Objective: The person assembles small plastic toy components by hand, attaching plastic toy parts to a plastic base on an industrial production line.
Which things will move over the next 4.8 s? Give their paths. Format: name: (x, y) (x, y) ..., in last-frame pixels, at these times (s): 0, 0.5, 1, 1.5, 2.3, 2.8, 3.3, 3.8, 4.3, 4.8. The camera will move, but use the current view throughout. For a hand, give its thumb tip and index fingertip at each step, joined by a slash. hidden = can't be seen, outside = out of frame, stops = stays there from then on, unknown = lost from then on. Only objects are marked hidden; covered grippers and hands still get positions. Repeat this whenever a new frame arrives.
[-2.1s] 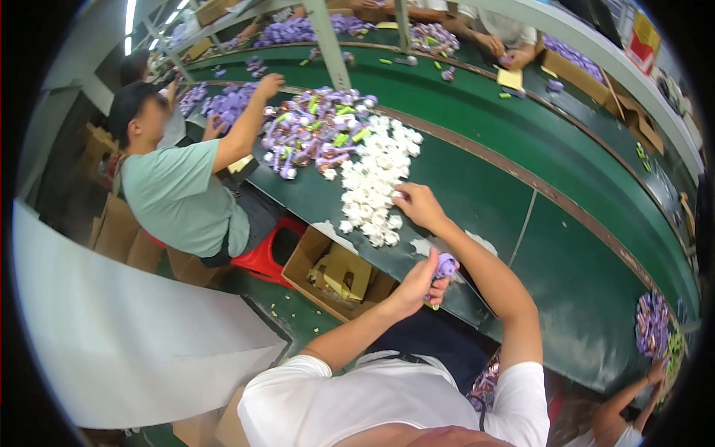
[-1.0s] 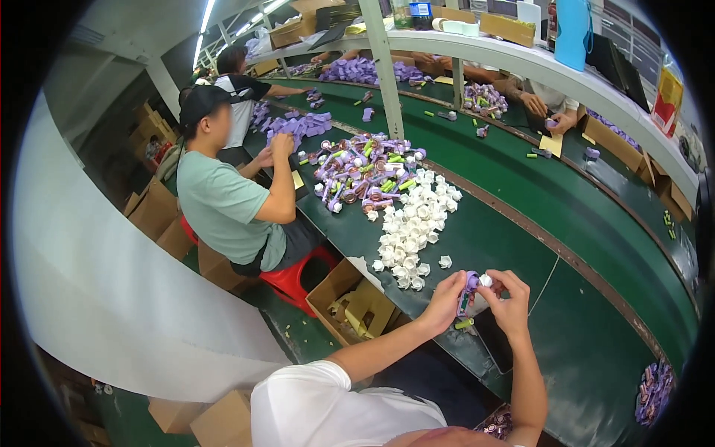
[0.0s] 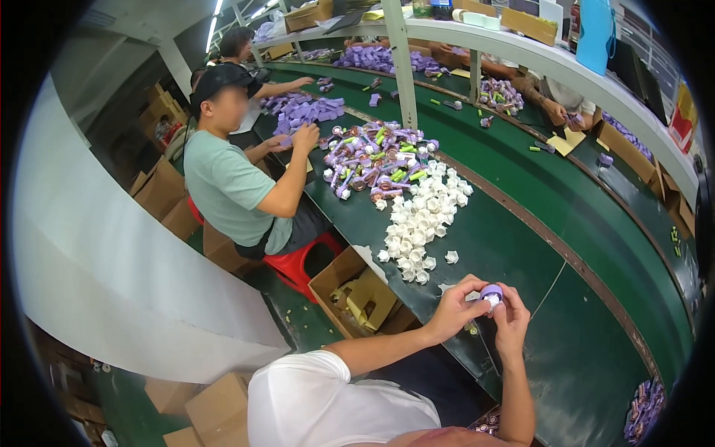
purple toy base with green battery: (490, 295) (533, 249) (531, 176) stops
white flower-shaped plastic cap: (493, 301) (541, 250) (534, 179) stops
purple toy base with green battery: hidden hidden hidden (609, 356) (527, 292) (493, 281) (492, 283) (488, 286) (498, 282) (503, 283)
white flower-shaped plastic cap: (451, 257) (451, 257) (453, 260) (576, 286) (558, 298) (544, 308) (525, 299) (502, 285) stops
left hand: (488, 303)/(492, 289) (479, 284)/(470, 265) (473, 298)/(476, 291) (479, 306)/(481, 301) (511, 294)/(518, 283) (490, 260)/(501, 280) (490, 263)/(494, 282) (487, 269)/(489, 289) (497, 280)/(498, 283) (502, 297)/(502, 285)
right hand: (493, 303)/(495, 285) (552, 263)/(547, 262) (452, 267)/(451, 256) (583, 280)/(579, 287) (534, 294)/(533, 289) (547, 301)/(546, 314) (526, 295)/(529, 294) (498, 290)/(505, 280) (493, 298)/(506, 288) (505, 304)/(512, 287)

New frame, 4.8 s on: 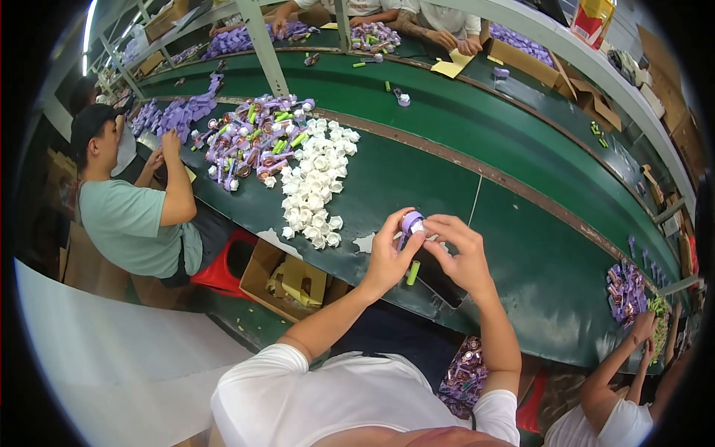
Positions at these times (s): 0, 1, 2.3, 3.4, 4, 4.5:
purple toy base with green battery: (410, 223) (471, 80) stops
purple toy base with green battery: hidden (593, 248) (404, 265) (414, 211) (487, 110) (487, 110)
white flower-shaped plastic cap: hidden hidden (402, 179) (432, 213) (507, 114) (507, 114)
purple toy base with green battery: hidden hidden hidden (580, 271) (497, 204) (396, 220)
left hand: (422, 234)/(418, 221) (394, 231)/(390, 219) (403, 265)/(419, 265) (415, 220)/(414, 210) (403, 233)/(383, 209) (394, 216)/(393, 204)
right hand: (429, 240)/(429, 221) (580, 245)/(588, 248) (396, 182)/(400, 176) (417, 227)/(417, 203) (487, 204)/(513, 181) (411, 240)/(404, 210)

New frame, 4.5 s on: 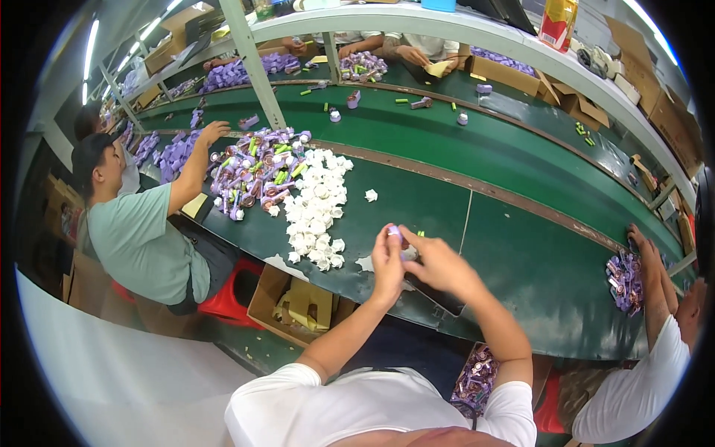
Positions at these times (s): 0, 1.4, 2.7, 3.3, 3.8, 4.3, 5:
purple toy base with green battery: (393, 235) (419, 240) (410, 241) (427, 128) stops
white flower-shaped plastic cap: (371, 196) (404, 232) (421, 244) hidden hidden hidden hidden
white flower-shaped plastic cap: hidden hidden hidden hidden hidden (367, 203) (473, 236)
left hand: (393, 236)/(391, 224) (381, 232)/(392, 231) (423, 251)/(417, 236) (408, 261)/(402, 246) (420, 268)/(418, 260) stops
right hand: (410, 256)/(401, 228) (394, 245)/(398, 229) (424, 247)/(420, 234) (396, 213)/(396, 194) (350, 214)/(337, 199) (369, 209)/(362, 202) (467, 242)/(469, 226)

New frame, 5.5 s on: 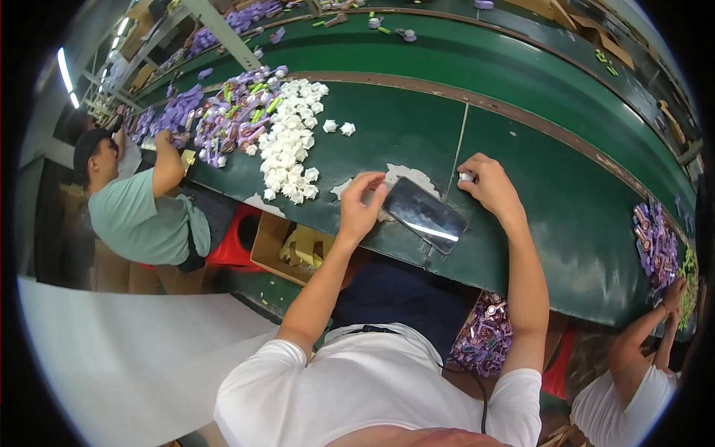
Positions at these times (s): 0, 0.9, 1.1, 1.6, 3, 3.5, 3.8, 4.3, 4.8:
purple toy base with green battery: hidden (573, 213) (573, 213) (573, 213) (475, 142) (464, 134) (468, 137) (464, 143) (466, 135)
white flower-shaped plastic cap: (465, 178) (465, 176) (465, 177) (524, 151) (492, 141) (487, 140) (498, 145) (479, 151) (479, 149)
left hand: (383, 186)/(383, 177) (278, 163)/(269, 169) (275, 166)/(266, 170) (255, 153)/(251, 156) (493, 154)/(487, 150) (460, 126)/(462, 156) (466, 133)/(462, 165) (466, 137)/(477, 150) (483, 157)/(477, 136)
right hand: (463, 185)/(463, 166) (463, 182)/(464, 168) (464, 184)/(464, 169) (525, 158)/(527, 144) (492, 147)/(493, 130) (488, 151)/(493, 131) (491, 156)/(502, 138) (477, 163)/(486, 145) (478, 161)/(486, 146)

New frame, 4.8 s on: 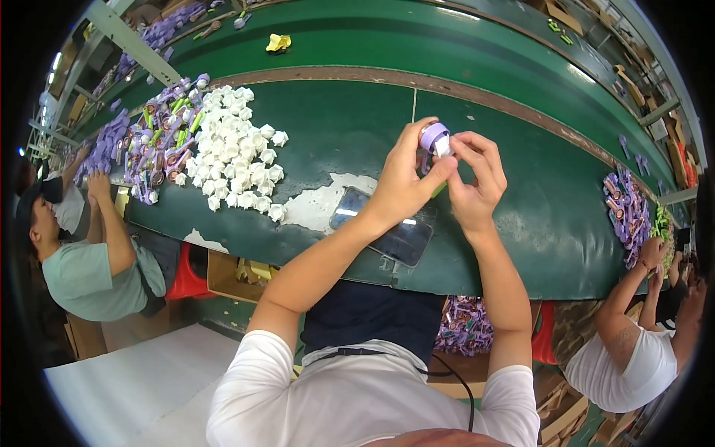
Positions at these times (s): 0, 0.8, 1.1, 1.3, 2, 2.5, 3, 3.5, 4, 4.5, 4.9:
purple toy base with green battery: (432, 139) (444, 149) (450, 153) (451, 151) (461, 135) (435, 129) (434, 131) (434, 129) (441, 126) (439, 124) (445, 131)
white flower-shaped plastic cap: (442, 145) (448, 161) (454, 163) (455, 160) (462, 142) (427, 123) (423, 128) (422, 126) (428, 123) (420, 122) (421, 127)
left hand: (449, 156)/(438, 129) (452, 174)/(447, 135) (458, 177)/(455, 141) (458, 174)/(454, 142) (459, 158)/(458, 129) (428, 130)/(415, 115) (436, 142)/(425, 127) (433, 143)/(419, 119) (438, 141)/(414, 107) (430, 127)/(419, 107) (433, 128)/(385, 103)
right hand: (442, 159)/(452, 143) (452, 169)/(452, 131) (460, 166)/(456, 140) (465, 164)/(458, 139) (476, 140)/(466, 123) (440, 156)/(440, 143) (444, 151)/(444, 136) (437, 157)/(440, 136) (440, 155)/(444, 136) (441, 152)/(444, 132) (439, 156)/(443, 144)

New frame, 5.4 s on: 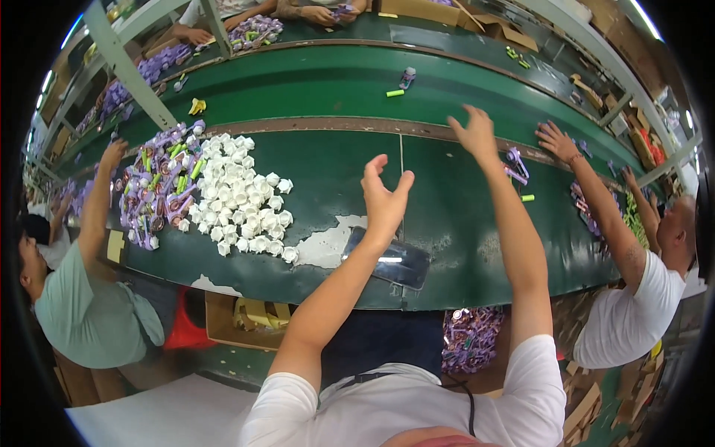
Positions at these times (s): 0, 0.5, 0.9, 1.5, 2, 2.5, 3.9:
purple toy base with green battery: (515, 174) (475, 176) (418, 164) (368, 146) (404, 157) (373, 148) (401, 164)
purple toy base with green battery: (516, 159) (483, 158) (444, 163) (458, 171) stops
white flower-shaped plastic cap: (285, 186) (285, 186) (285, 186) (285, 186) (285, 188) hidden (408, 167)
left hand: (401, 175)/(374, 160) (419, 184)/(408, 170) (420, 171)/(417, 148) (386, 155)/(374, 137) (421, 171)/(419, 158) (391, 157)/(390, 146) (406, 167)/(405, 158)
right hand: (442, 122)/(461, 106) (476, 182)/(482, 173) (423, 173)/(420, 185) (345, 171)/(341, 153) (294, 195)/(289, 180) (382, 158)/(374, 147) (417, 164)/(413, 145)

